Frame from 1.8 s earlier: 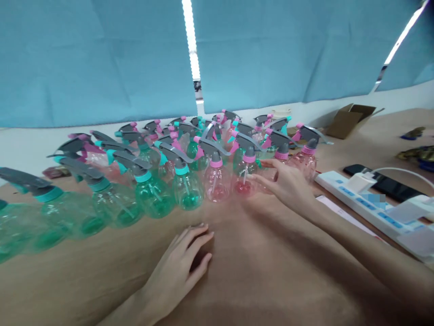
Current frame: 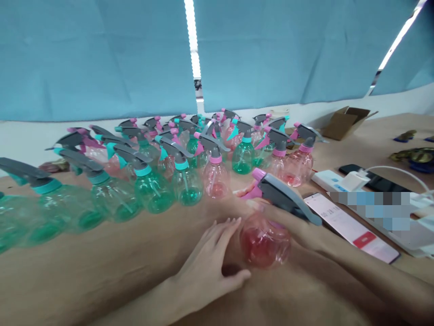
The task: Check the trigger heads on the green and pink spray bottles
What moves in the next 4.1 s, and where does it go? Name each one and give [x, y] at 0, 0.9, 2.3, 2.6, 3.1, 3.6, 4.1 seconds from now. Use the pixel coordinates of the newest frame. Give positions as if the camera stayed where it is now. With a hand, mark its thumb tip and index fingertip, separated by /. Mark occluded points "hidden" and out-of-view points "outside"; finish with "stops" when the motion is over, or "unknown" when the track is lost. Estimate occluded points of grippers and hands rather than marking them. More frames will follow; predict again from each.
pink spray bottle with grey trigger head: [270, 224] [238, 197] [237, 198] [239, 198] stops
left hand: [242, 272]/[241, 222] [213, 263]/[218, 228] [213, 262]/[219, 233] unknown
right hand: [254, 204]/[245, 204] [232, 179]/[237, 187] [233, 184]/[234, 191] [233, 182]/[237, 193] [234, 189]/[238, 193] [234, 184]/[236, 190] [235, 183]/[238, 191]

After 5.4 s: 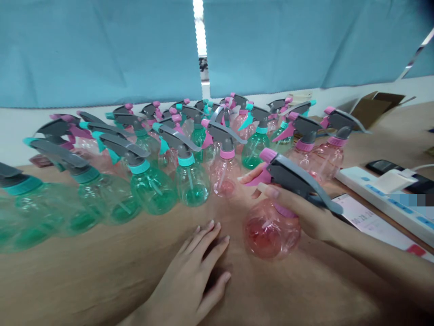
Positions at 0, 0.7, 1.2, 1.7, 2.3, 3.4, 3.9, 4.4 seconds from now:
right hand: [260, 187]/[258, 193] [260, 188]/[260, 192] [259, 188]/[261, 190] [262, 186]/[262, 194] [255, 194]/[264, 197] [260, 192]/[260, 187] [261, 193]/[261, 192] unknown

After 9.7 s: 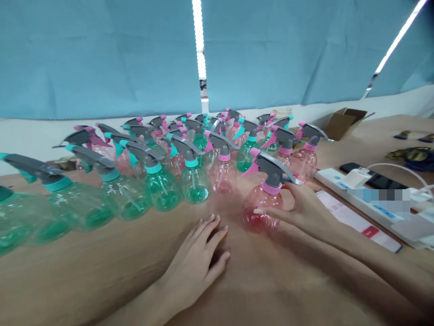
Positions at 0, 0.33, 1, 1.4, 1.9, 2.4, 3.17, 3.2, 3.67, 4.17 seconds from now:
pink spray bottle with grey trigger head: [267, 197] [260, 175] [251, 161] [253, 155] stops
pink spray bottle with grey trigger head: [283, 155] [283, 155] [283, 155] [283, 155] [282, 158] [293, 166] [262, 219] [261, 220] [244, 231] [248, 209]
left hand: [226, 253]/[228, 230] [224, 252]/[227, 230] [223, 252]/[228, 229] [223, 246]/[230, 226] [257, 224]/[267, 213] [264, 219]/[272, 210] [270, 255]/[250, 205] [270, 258]/[251, 208] [264, 287]/[253, 219] [228, 259]/[222, 217]
right hand: [260, 208]/[265, 186] [253, 182]/[263, 169] [246, 166]/[254, 154] [253, 171]/[257, 157] [282, 160]/[290, 153] [283, 168]/[293, 164] [249, 237]/[250, 212] [247, 238]/[247, 212] [221, 224]/[226, 207] [237, 186]/[231, 190]

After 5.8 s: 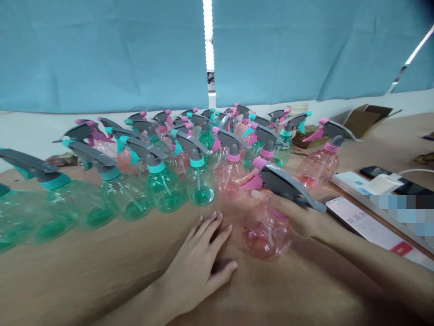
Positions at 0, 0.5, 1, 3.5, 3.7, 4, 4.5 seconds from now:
pink spray bottle with grey trigger head: [272, 216] [272, 216] [272, 216] [265, 211] stops

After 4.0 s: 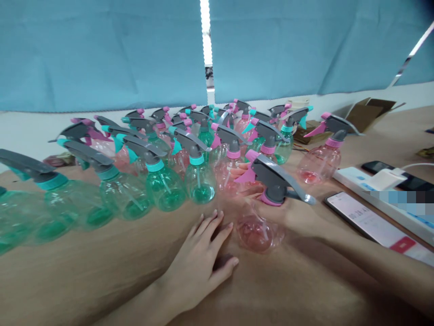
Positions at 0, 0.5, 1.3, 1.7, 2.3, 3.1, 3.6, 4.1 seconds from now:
right hand: [246, 202]/[239, 188] [246, 200]/[242, 197] [251, 198]/[270, 201] unknown

